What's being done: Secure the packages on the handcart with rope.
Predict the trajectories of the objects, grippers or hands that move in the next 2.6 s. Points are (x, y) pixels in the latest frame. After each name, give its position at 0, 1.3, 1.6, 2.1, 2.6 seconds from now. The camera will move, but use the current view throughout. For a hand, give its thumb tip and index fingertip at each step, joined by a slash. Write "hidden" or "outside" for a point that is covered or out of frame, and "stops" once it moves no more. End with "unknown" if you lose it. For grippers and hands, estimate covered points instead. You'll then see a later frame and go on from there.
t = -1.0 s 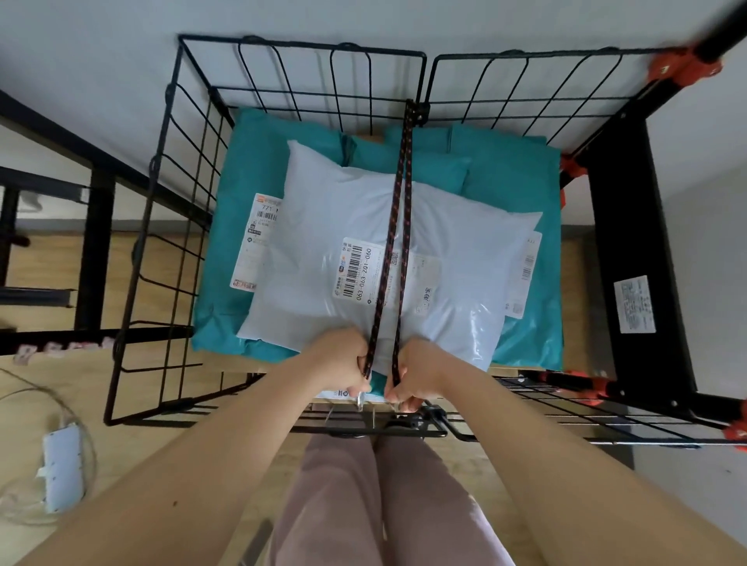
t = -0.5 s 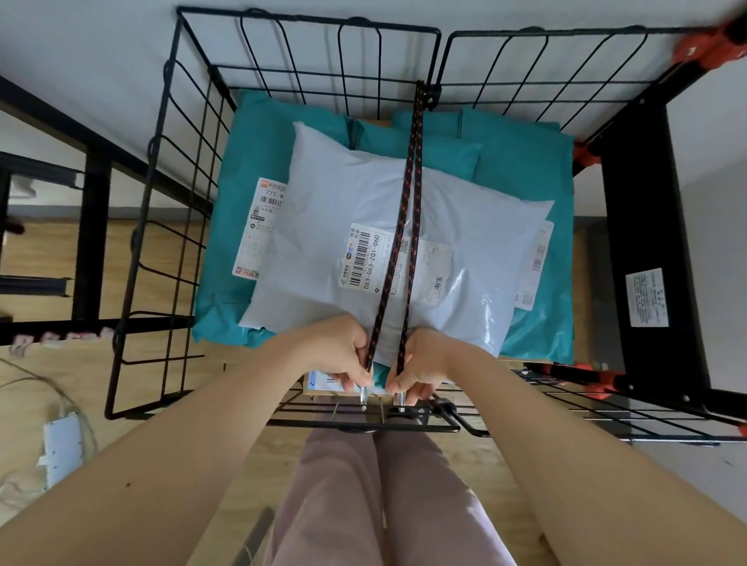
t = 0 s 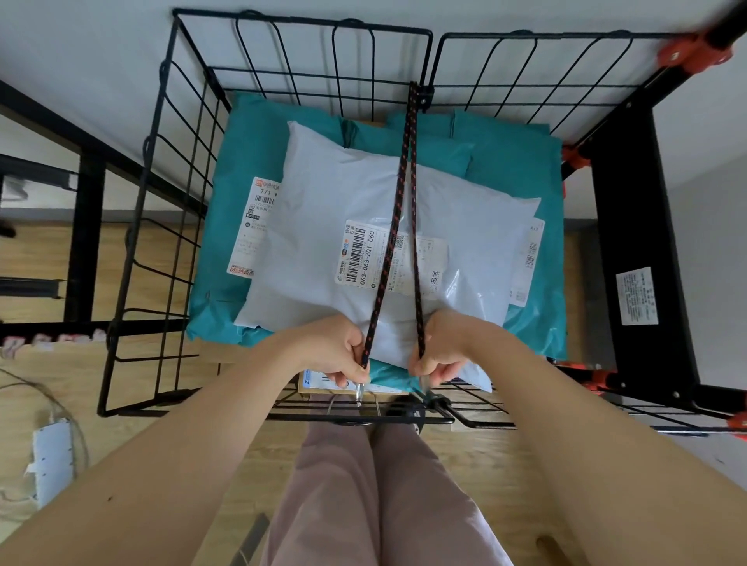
left hand: (366, 377)/(360, 371) (368, 377)/(364, 372) (370, 376)/(367, 373) (371, 375)/(366, 372) (370, 374)/(346, 383)
right hand: (417, 372)/(420, 371) (458, 381)/(448, 384) (449, 381)/(438, 383) (452, 382)/(442, 384) (476, 373)/(483, 380)

